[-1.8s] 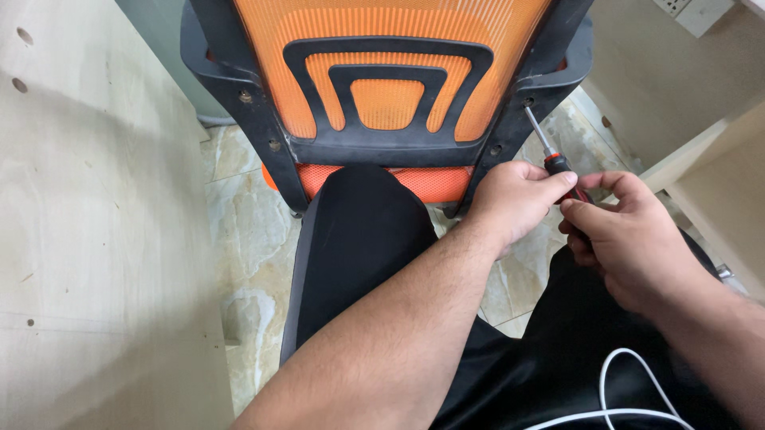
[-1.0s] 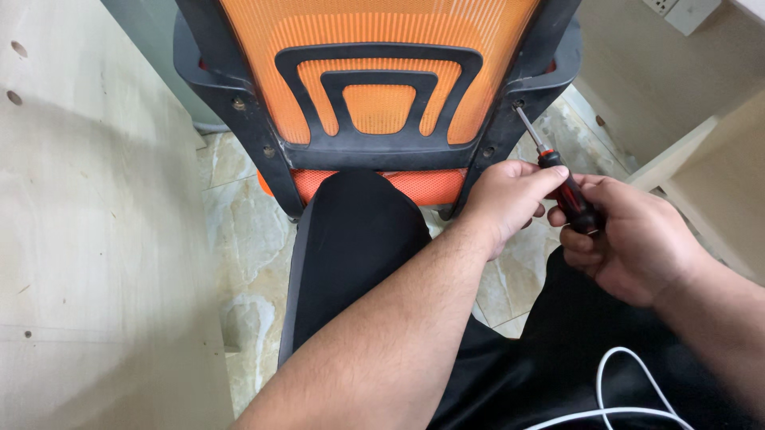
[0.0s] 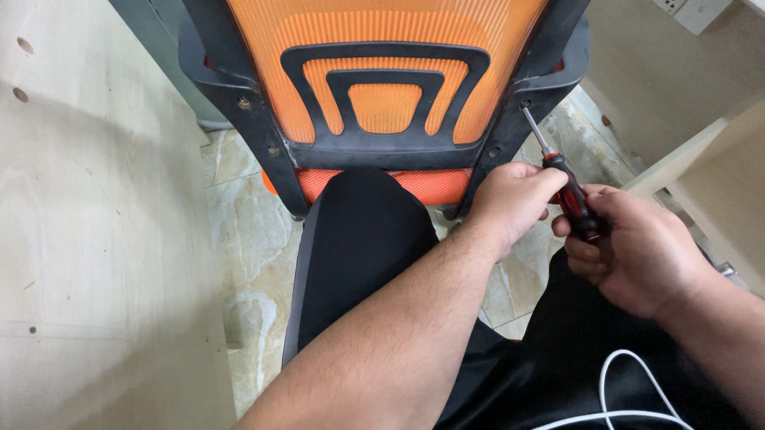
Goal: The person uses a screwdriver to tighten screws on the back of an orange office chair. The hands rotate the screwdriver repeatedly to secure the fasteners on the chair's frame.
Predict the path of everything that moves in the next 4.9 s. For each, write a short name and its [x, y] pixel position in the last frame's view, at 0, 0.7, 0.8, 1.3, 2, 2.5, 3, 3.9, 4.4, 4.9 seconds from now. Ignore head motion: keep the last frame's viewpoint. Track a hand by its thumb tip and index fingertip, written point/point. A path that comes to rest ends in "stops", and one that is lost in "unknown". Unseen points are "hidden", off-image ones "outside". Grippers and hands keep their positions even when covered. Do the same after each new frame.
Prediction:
right hand: [586, 191]/[556, 192] [564, 194]/[567, 193] [583, 194]/[565, 205] [577, 191]/[550, 197] [567, 201]/[569, 195] [557, 202]/[566, 190] [560, 211]/[570, 200] [570, 197]/[561, 187] [579, 201]/[567, 183] [570, 206]/[560, 199]

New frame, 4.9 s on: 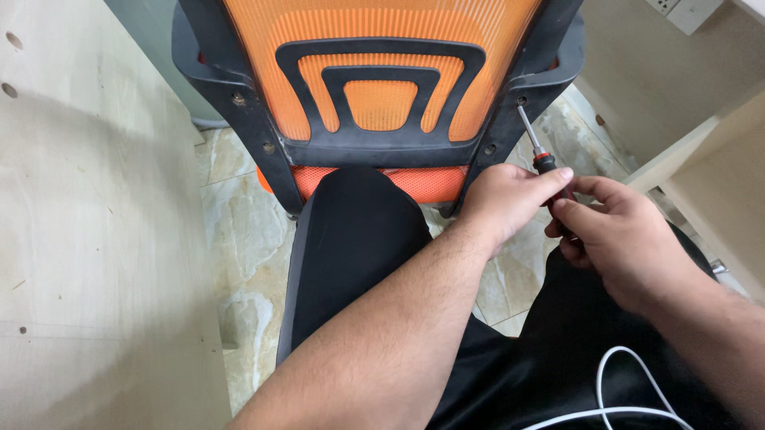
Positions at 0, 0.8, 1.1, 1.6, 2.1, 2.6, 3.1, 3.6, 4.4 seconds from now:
left hand: [566, 176]/[558, 197] [558, 169]/[546, 190] [562, 169]/[548, 184] [560, 168]/[549, 181] [553, 170]/[552, 172] [549, 163]/[544, 181] [555, 164]/[544, 182] [561, 171]/[552, 188] [562, 170]/[547, 187]
right hand: [565, 203]/[555, 196] [572, 192]/[542, 191] [562, 192]/[554, 186] [582, 193]/[544, 188] [570, 195]/[543, 180] [568, 183]/[543, 186] [569, 191]/[541, 201] [576, 193]/[539, 194] [561, 202]/[558, 197]

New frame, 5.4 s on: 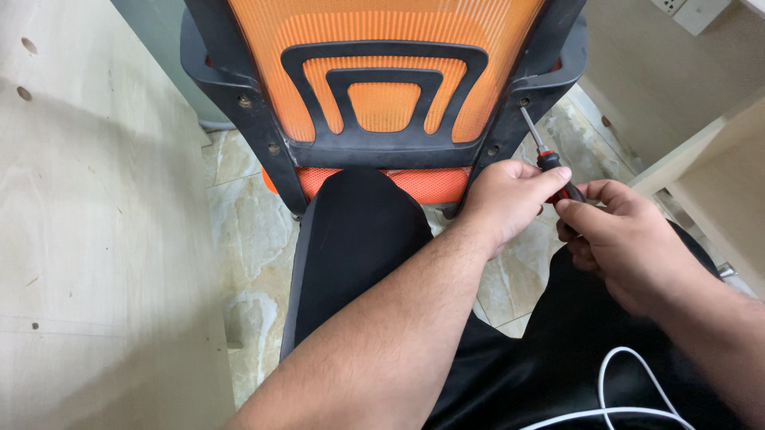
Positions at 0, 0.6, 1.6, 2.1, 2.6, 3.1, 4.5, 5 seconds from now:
right hand: [565, 201]/[562, 201] [581, 203]/[551, 207] [567, 208]/[565, 198] [563, 204]/[560, 188] [575, 200]/[558, 195] stops

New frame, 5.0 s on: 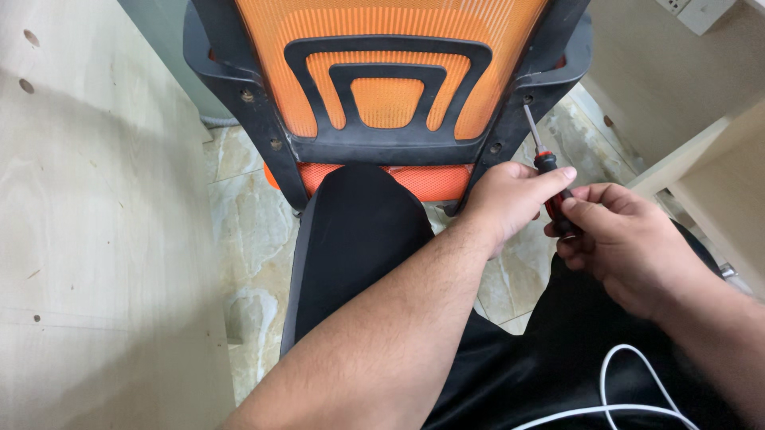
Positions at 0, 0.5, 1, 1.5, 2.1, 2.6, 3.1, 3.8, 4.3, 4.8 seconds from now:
right hand: [574, 200]/[565, 205] [575, 200]/[567, 201] [565, 206]/[564, 205] [571, 199]/[555, 202] [573, 199]/[564, 196] [576, 196]/[580, 191] [575, 198]/[568, 208] [572, 198]/[565, 202] stops

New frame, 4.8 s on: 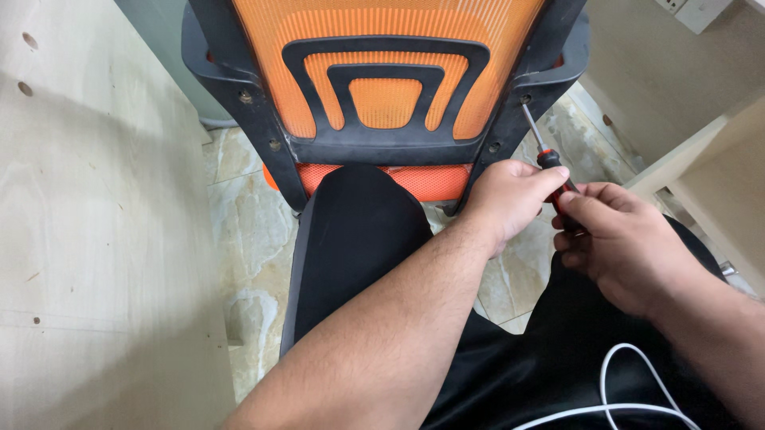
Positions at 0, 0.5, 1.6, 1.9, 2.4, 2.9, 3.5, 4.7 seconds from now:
left hand: [567, 172]/[558, 189] [566, 170]/[555, 184] [564, 167]/[552, 182] [564, 167]/[554, 183] [562, 170]/[551, 184] [563, 167]/[556, 184] [567, 173]/[548, 190] [556, 170]/[539, 179]
right hand: [571, 197]/[564, 198] [578, 197]/[562, 204] [587, 198]/[556, 209] [587, 190]/[561, 203] [581, 194]/[560, 201] [578, 197]/[557, 207] [566, 202]/[558, 207] [574, 204]/[566, 207]

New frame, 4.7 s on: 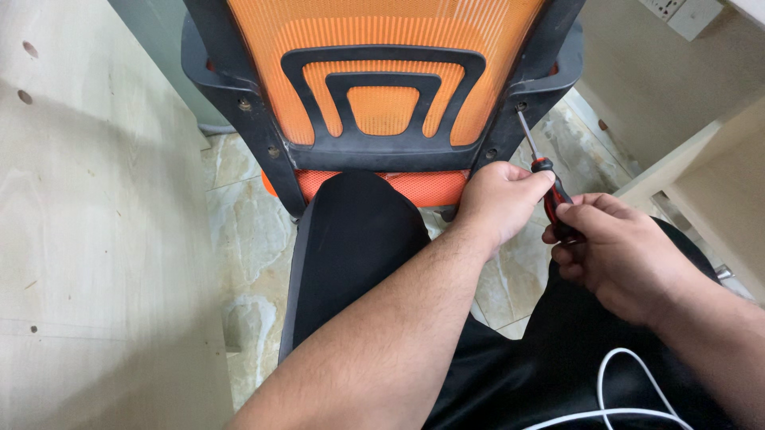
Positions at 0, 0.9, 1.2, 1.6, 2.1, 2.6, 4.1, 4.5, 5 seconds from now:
left hand: [552, 175]/[535, 184] [553, 178]/[546, 192] [549, 178]/[546, 186] [558, 179]/[547, 186] [561, 179]/[553, 192] [561, 181]/[548, 197] [552, 180]/[549, 199] [555, 173]/[545, 186] [555, 175]/[541, 186]
right hand: [569, 208]/[562, 211] [566, 209]/[561, 209] [560, 214]/[578, 199] [581, 202]/[573, 200] [569, 205]/[569, 202] [564, 206]/[565, 207] [578, 200]/[560, 211] [573, 205]/[550, 219] [567, 208]/[539, 221]

